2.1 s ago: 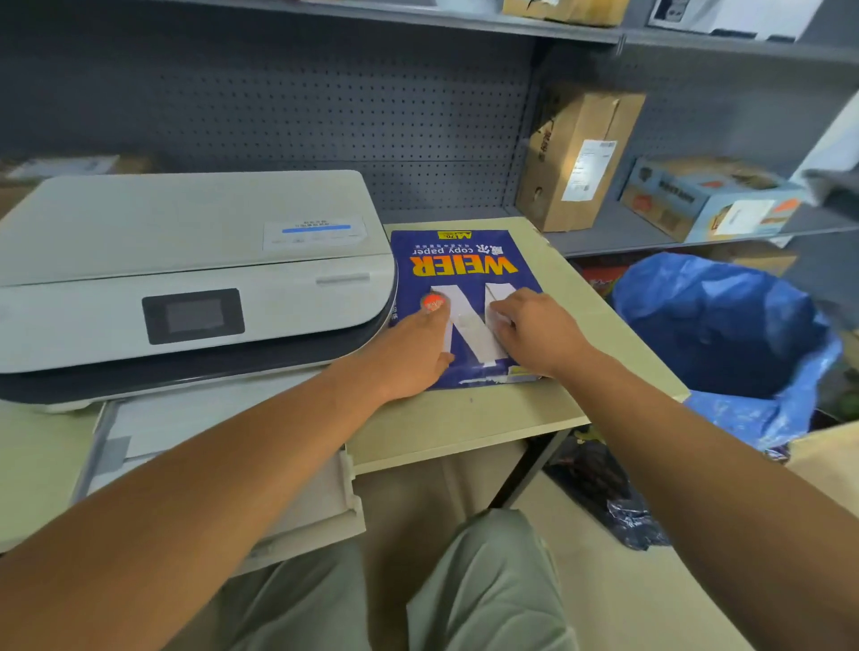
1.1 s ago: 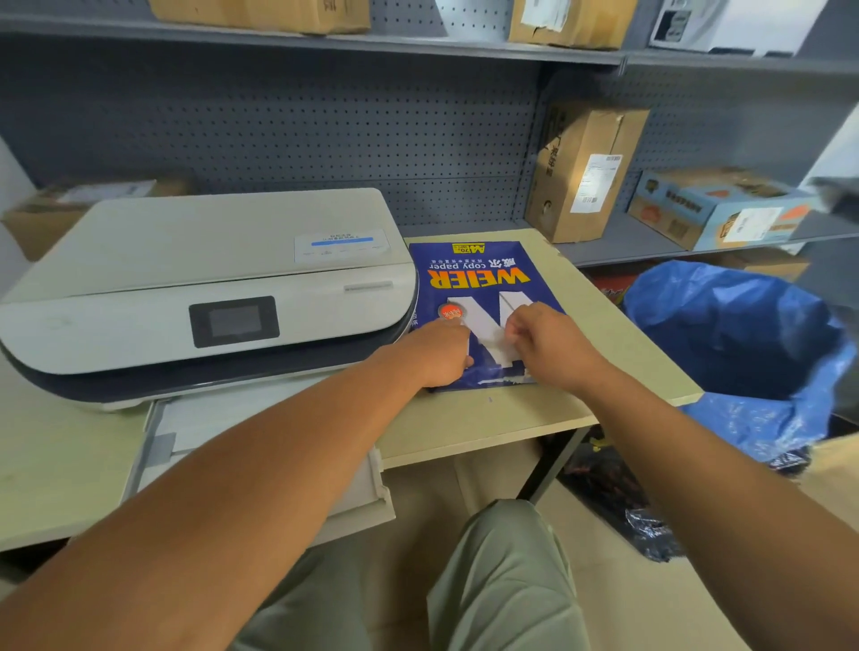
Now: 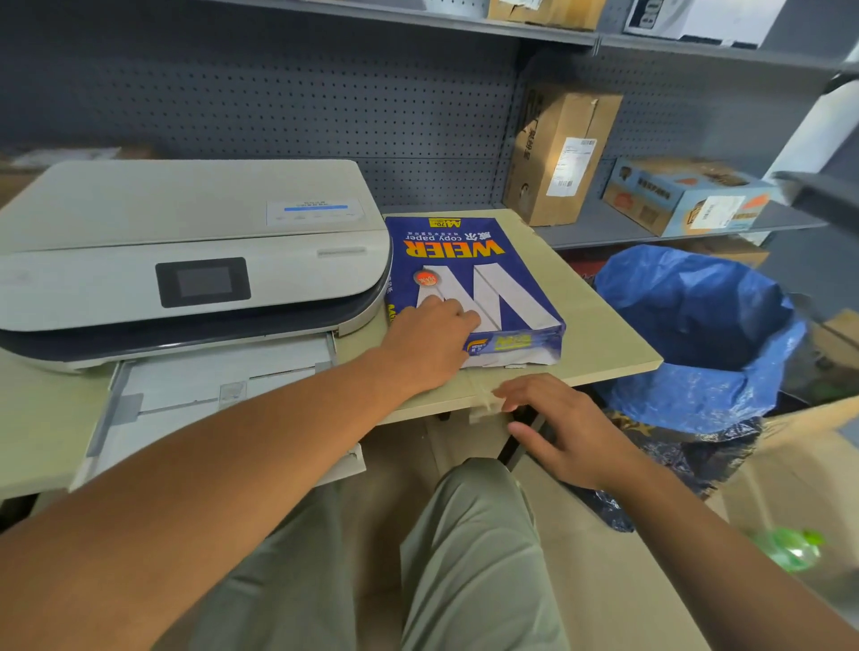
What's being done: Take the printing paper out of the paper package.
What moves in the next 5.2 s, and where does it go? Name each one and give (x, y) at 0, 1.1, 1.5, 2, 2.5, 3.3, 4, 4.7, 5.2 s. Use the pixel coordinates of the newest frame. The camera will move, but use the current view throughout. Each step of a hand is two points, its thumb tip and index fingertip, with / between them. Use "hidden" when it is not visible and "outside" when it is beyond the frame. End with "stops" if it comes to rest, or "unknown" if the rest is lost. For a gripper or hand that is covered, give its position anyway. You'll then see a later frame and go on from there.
white printing paper: hidden hidden hidden hidden hidden (469, 319) (514, 370) (520, 412) (509, 439)
left hand: (470, 347)/(471, 321) (450, 313)/(442, 310) (442, 302)/(438, 306) (444, 340)/(464, 321) (448, 329)/(445, 323) (456, 317)/(456, 291) (437, 366)/(450, 347) (442, 414)/(434, 361) (456, 460)/(452, 412)
right hand: (511, 421)/(504, 409) (506, 353)/(495, 353) (502, 346)/(490, 321) (485, 331)/(475, 321) (494, 329)/(482, 316) (500, 327)/(494, 322) (580, 400)/(560, 375) (665, 446)/(665, 402) (606, 473)/(586, 439)

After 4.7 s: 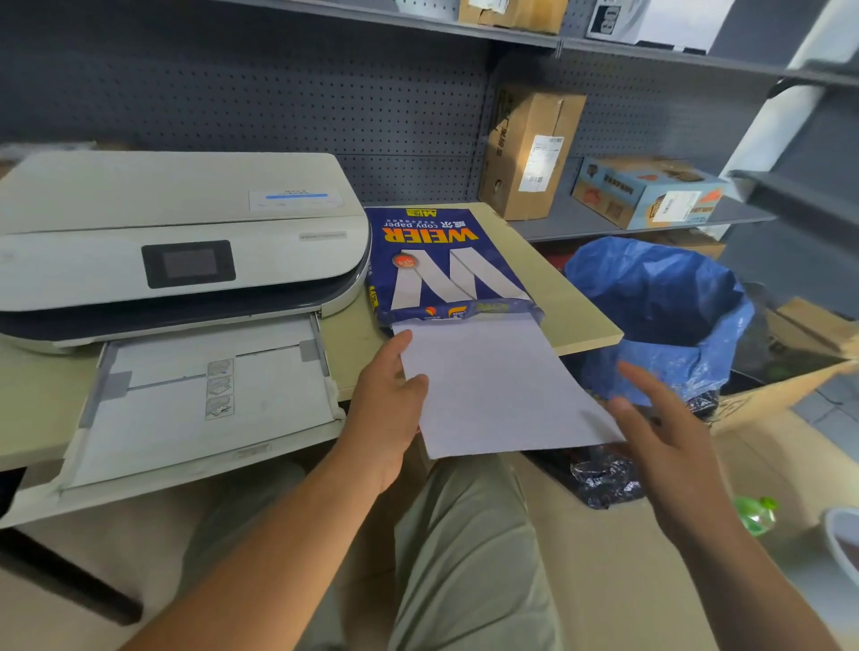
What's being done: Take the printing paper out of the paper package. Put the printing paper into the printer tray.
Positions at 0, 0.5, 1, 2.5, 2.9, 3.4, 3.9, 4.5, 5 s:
white printing paper: (491, 376) (482, 400) (508, 462) (235, 465) (227, 494) (210, 471) (220, 462) (221, 413) (218, 397)
left hand: (420, 379)/(412, 333) (434, 419)/(429, 377) (428, 506)/(425, 411) (89, 561)/(85, 478) (64, 588)/(73, 504) (32, 601)/(29, 506) outside/(84, 585) (97, 585)/(120, 546) (95, 559)/(113, 518)
right hand: (617, 395)/(617, 359) (570, 429)/(552, 400) (618, 520)/(606, 475) (335, 526)/(305, 485) (315, 542)/(294, 501) (278, 593)/(288, 500) (291, 599)/(280, 542) (297, 495)/(307, 457) (293, 477)/(301, 451)

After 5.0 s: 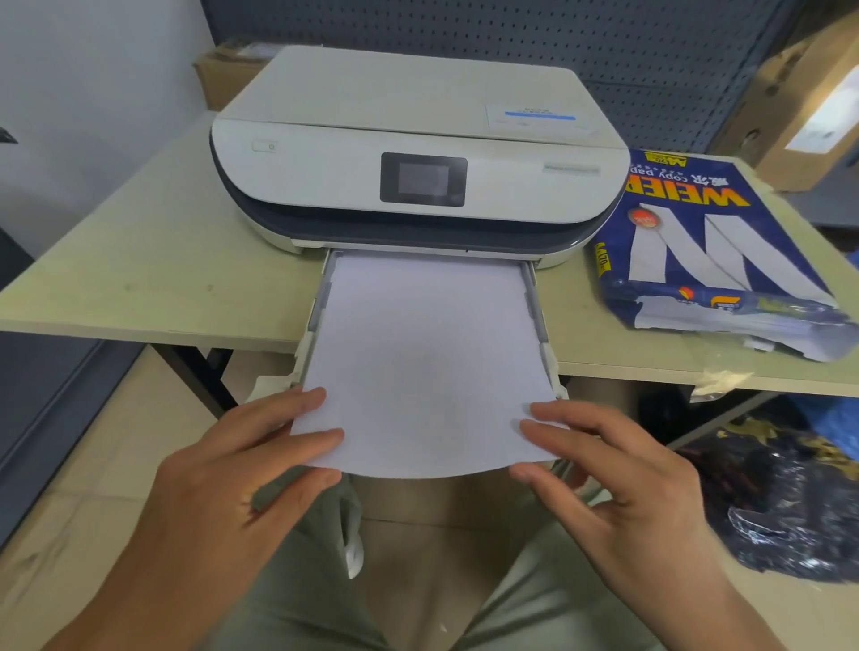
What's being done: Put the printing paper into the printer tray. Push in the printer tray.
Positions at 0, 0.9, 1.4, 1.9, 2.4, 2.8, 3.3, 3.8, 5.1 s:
white printing paper: (429, 336) (428, 304) stops
left hand: (331, 480)/(343, 440) (328, 402)/(333, 371) (326, 374)/(339, 330) (328, 357)/(317, 306) (311, 324)/(314, 289) (310, 324)/(316, 288) stops
right hand: (526, 462)/(527, 430) (498, 399)/(501, 380) (492, 393)/(498, 334) (496, 372)/(532, 294) (559, 308)/(537, 289) (537, 313)/(536, 292) (530, 314)/(533, 291) (530, 319)/(534, 296) (529, 324)/(531, 296)

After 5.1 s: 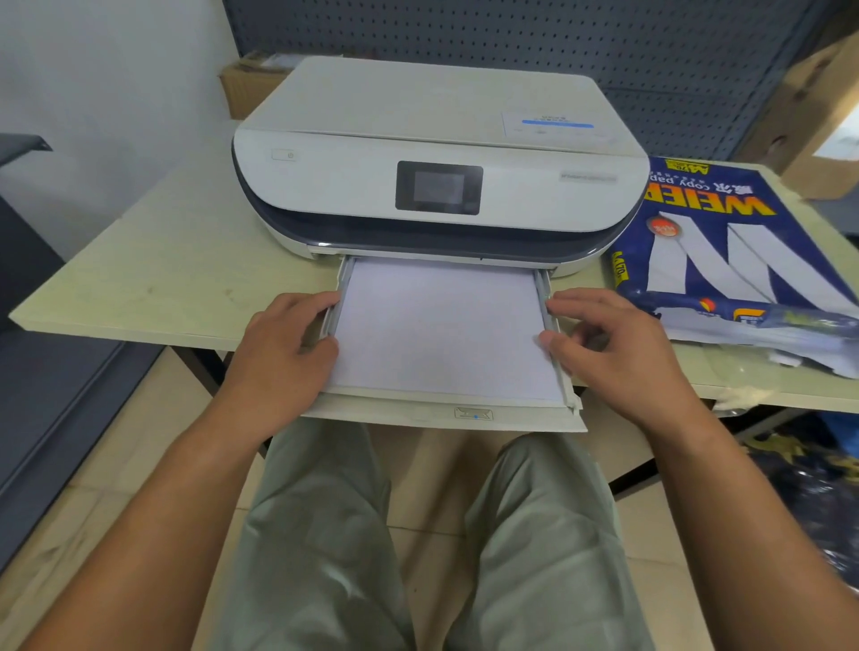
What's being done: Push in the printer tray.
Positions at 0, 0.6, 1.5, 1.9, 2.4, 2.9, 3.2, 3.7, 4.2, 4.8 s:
white printing paper: (443, 310) (443, 310) (443, 310) (442, 299) (440, 285) (442, 279) (447, 276) hidden hidden hidden
printer paper tray: (443, 340) (443, 340) (444, 339) (440, 328) (438, 307) (442, 296) (446, 287) (446, 273) stops
left hand: (325, 334)/(335, 289) (330, 335)/(329, 288) (348, 420)/(357, 352) (354, 385)/(334, 299) (367, 338)/(313, 231) (378, 304)/(340, 203) (379, 288)/(351, 183) (382, 270)/(365, 199) (381, 267)/(367, 200) (377, 254)/(366, 202)
right hand: (543, 333)/(546, 305) (552, 336)/(546, 312) (536, 431)/(535, 355) (524, 397)/(541, 330) (518, 348)/(563, 264) (516, 317)/(556, 222) (508, 300)/(540, 204) (512, 280)/(535, 178) (517, 269)/(536, 189) (522, 261)/(543, 192)

